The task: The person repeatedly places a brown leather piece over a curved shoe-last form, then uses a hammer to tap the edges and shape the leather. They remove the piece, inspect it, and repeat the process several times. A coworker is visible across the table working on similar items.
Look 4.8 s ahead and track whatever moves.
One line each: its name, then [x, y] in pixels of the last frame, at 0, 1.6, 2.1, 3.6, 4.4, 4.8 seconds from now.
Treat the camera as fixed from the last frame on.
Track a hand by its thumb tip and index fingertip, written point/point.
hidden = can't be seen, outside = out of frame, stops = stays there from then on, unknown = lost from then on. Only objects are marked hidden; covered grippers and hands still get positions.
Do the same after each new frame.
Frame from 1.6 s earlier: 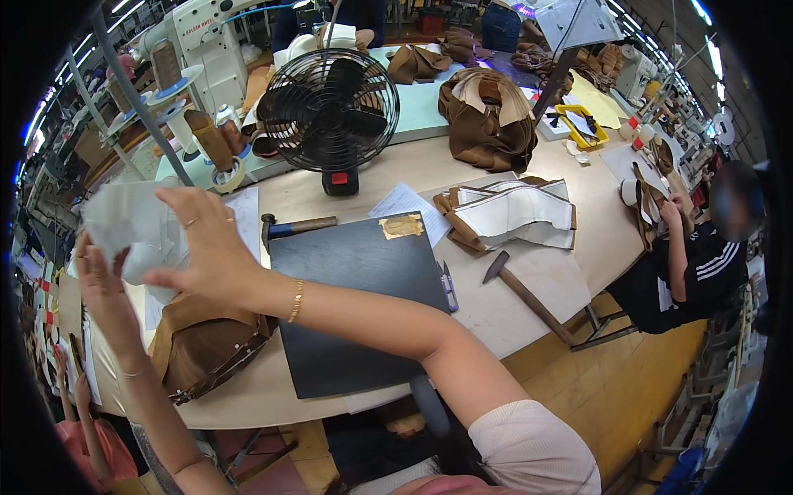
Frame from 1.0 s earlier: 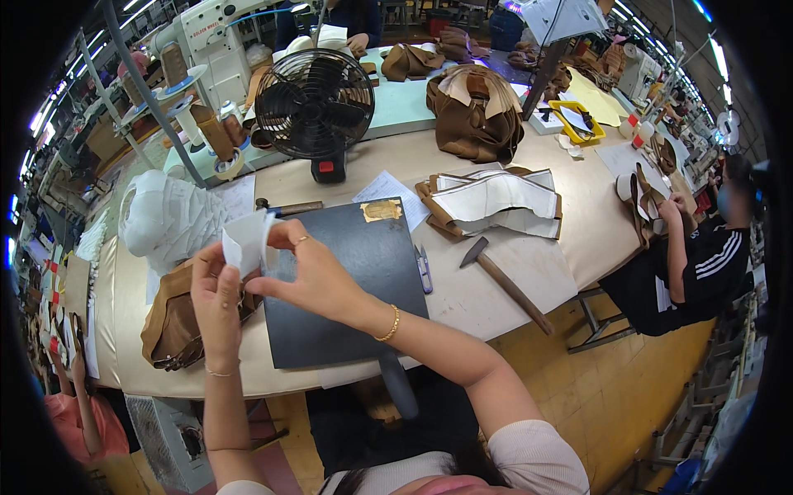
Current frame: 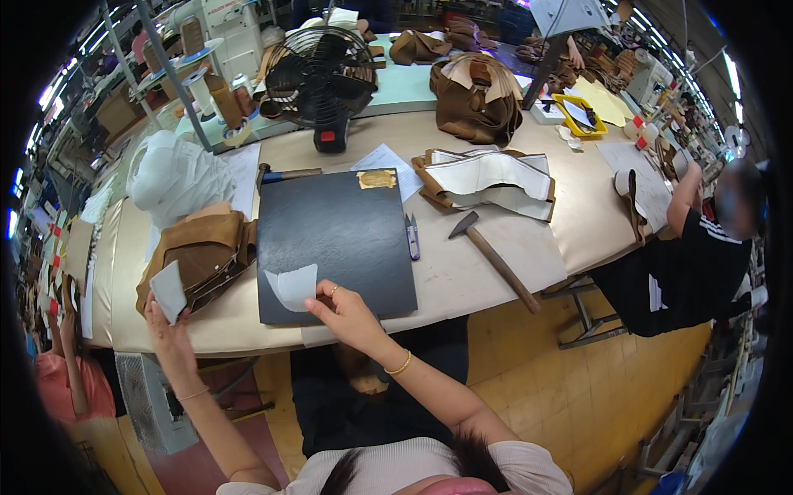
small white reinforcement piece: [167, 291] [137, 374] [134, 374] [128, 380] stops
small white reinforcement piece: [294, 287] [312, 293] [313, 291] [305, 314] [133, 325] [137, 326]
left hand: [150, 308]/[152, 290] [139, 375]/[126, 374] [138, 376]/[123, 378] [307, 342]/[279, 308] [141, 328]/[126, 314] [129, 343]/[113, 337]
right hand: [308, 300]/[311, 298] [325, 302]/[324, 300] [325, 300]/[323, 297] [323, 322]/[333, 320] [314, 340]/[315, 327] unknown

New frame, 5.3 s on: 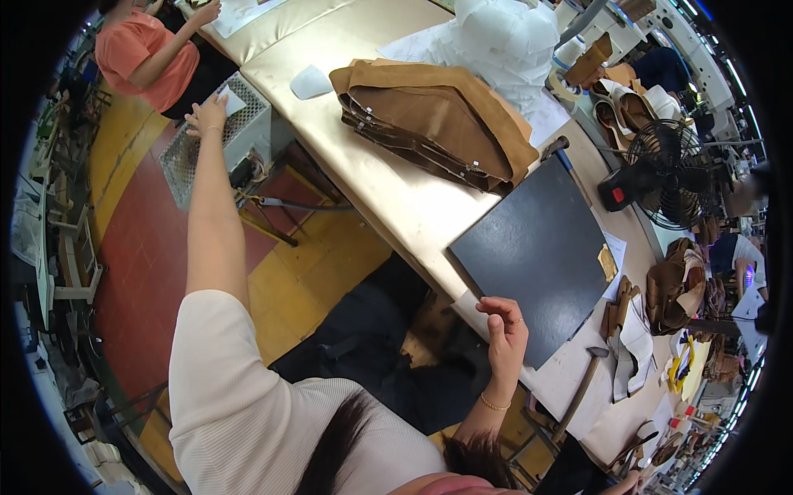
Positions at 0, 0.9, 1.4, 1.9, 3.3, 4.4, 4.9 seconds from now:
wooden-handled hammer: [582, 390] [582, 390] [582, 390] [578, 377] [556, 379] [576, 341] [584, 333]
white-lined brown leather upper: [632, 338] [632, 338] [632, 338] [635, 342] [531, 304] [536, 294] [534, 296]
left hand: [226, 96]/[215, 94] [225, 97]/[214, 82] [421, 61]/[420, 20] [622, 298]/[616, 286] [530, 276]/[538, 259] [579, 292]/[581, 285] [578, 295]/[575, 291]
right hand: [489, 312]/[486, 303] [498, 312]/[483, 303] [550, 331]/[549, 328] [567, 373]/[585, 376] [555, 354]/[550, 367] [581, 327]/[601, 315] [589, 318]/[604, 307]

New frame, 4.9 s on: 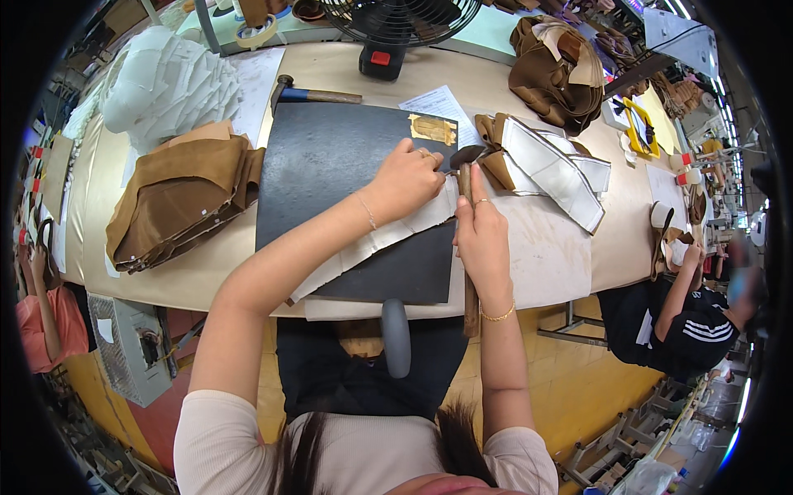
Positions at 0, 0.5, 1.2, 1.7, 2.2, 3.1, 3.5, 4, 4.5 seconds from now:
wooden-handled hammer: [468, 223] [473, 221] [459, 230] [447, 230] [441, 236] [429, 239] [422, 241] [414, 246] [408, 247]
white-lined brown leather upper: [387, 233] [390, 232] [379, 234] [376, 237] [373, 232] [370, 235] stops
left hand: [436, 185]/[431, 183] [438, 184]/[430, 182] [416, 191]/[419, 187] [411, 192]/[415, 186] [399, 194]/[404, 193] [388, 200]/[390, 191] [379, 204]/[381, 196] [379, 208]/[376, 198] [372, 213]/[368, 204]
right hand: [461, 202]/[473, 173] [465, 200]/[476, 170] [450, 208]/[461, 174] [439, 210]/[451, 172] [433, 214]/[442, 177] [418, 219]/[429, 176] [412, 221]/[422, 179] [403, 226]/[415, 180] [397, 231]/[409, 185]

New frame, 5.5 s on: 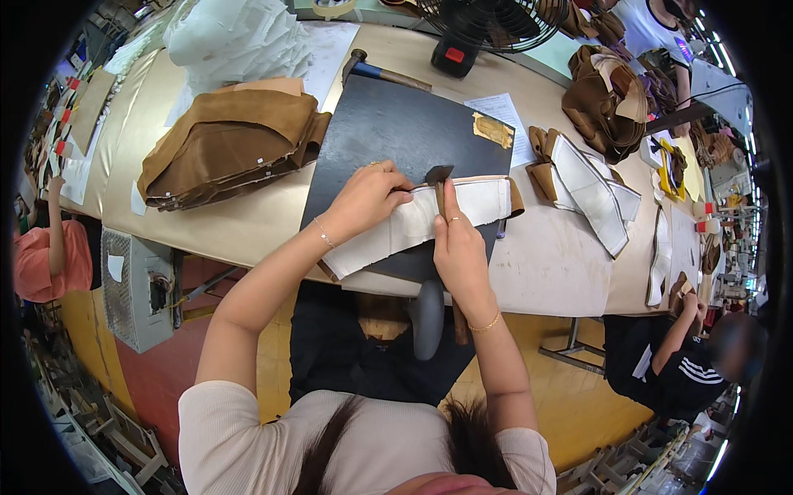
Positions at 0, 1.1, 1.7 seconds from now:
left hand: [408, 196]/[411, 188] [396, 203]/[398, 202] [396, 206]/[396, 199]
right hand: [438, 218]/[453, 177] [429, 217]/[439, 174] [423, 223]/[436, 177]

